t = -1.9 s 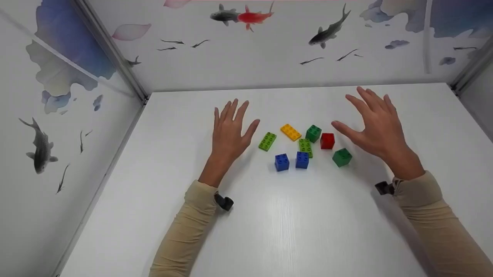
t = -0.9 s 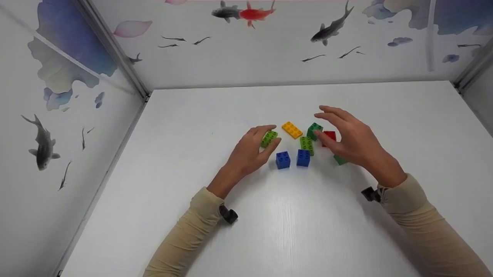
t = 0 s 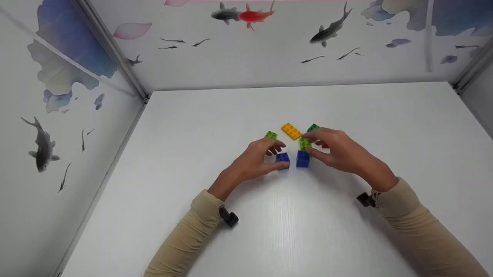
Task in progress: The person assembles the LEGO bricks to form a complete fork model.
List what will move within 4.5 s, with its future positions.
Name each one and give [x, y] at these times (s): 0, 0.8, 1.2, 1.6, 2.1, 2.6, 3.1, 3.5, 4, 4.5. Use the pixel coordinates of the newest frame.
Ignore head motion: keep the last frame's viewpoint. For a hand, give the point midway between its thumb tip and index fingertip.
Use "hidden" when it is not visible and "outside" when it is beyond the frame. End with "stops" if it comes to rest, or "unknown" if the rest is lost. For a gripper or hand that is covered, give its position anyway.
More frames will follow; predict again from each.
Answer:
blue square brick: [303, 159] [302, 159] [302, 159] [301, 158] [299, 157] [297, 155] [294, 155] [292, 155] stops
right hand: [307, 148] [305, 159] [304, 160] [304, 159] [301, 159] [299, 158] [297, 158] stops

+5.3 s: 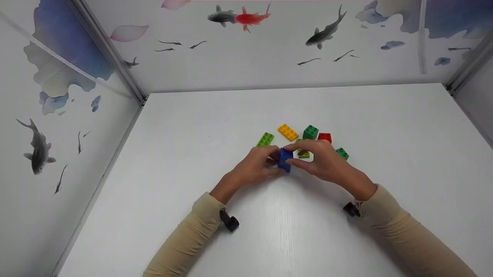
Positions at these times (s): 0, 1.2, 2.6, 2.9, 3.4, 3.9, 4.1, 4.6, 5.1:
blue square brick: [284, 165] [284, 165] [284, 166] [284, 166] [284, 165] [282, 157] [277, 152] [275, 145] [274, 144]
blue square brick: [286, 155] [285, 156] [285, 156] [285, 156] [284, 156] [282, 147] [277, 142] [275, 136] [274, 134]
left hand: [288, 165] [287, 165] [288, 166] [287, 167] [288, 165] [286, 155] [281, 149] [277, 142] [271, 140]
right hand: [290, 158] [289, 159] [290, 160] [291, 160] [290, 160] [294, 152] [299, 153] [304, 156] [305, 159]

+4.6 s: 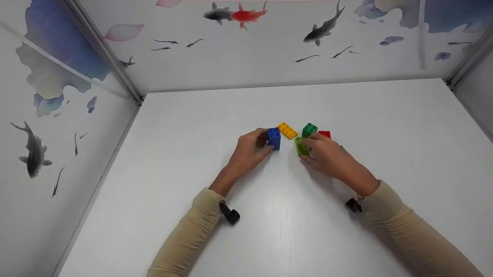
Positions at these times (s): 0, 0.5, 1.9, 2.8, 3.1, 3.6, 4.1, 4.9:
lime green flat plate: [262, 141] [259, 139] [254, 140] [249, 146] [253, 152] [259, 157] [264, 157] [270, 160]
lime green flat plate: [302, 147] [302, 150] [301, 153] [300, 154] [299, 154] [299, 154] [297, 157] [294, 161]
left hand: [276, 140] [270, 138] [260, 144] [254, 150] [257, 155] [262, 161] [267, 161] [273, 164]
right hand: [303, 154] [305, 158] [307, 158] [305, 158] [305, 159] [304, 160] [303, 162] [300, 166]

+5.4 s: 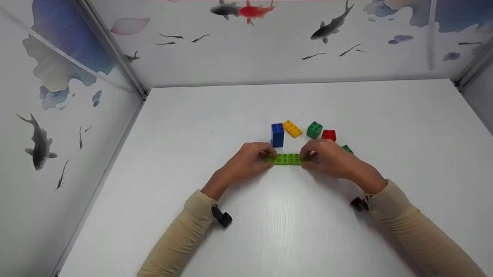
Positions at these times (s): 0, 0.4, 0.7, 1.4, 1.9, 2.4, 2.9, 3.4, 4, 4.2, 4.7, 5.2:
dark green square brick: [347, 149] [347, 149] [347, 149] [347, 149] [347, 149] [347, 149] [339, 155] [328, 151] [311, 151] [308, 151] stops
right hand: [304, 164] [304, 165] [304, 165] [309, 150] [322, 139] [335, 146] [335, 158] [326, 155] [312, 154] [311, 152] stops

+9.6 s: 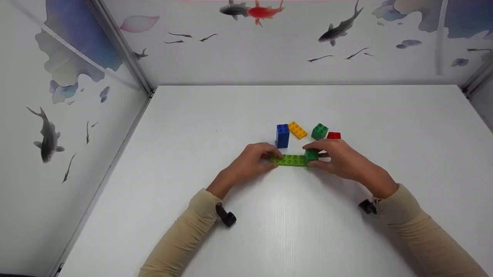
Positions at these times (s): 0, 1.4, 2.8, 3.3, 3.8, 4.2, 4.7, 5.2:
red square brick: [334, 136] [334, 136] [334, 143] [331, 140] [324, 136] [318, 137] [305, 143] [300, 149]
right hand: [309, 160] [309, 157] [335, 144] [333, 141] [327, 137] [322, 139] [310, 145] [304, 150]

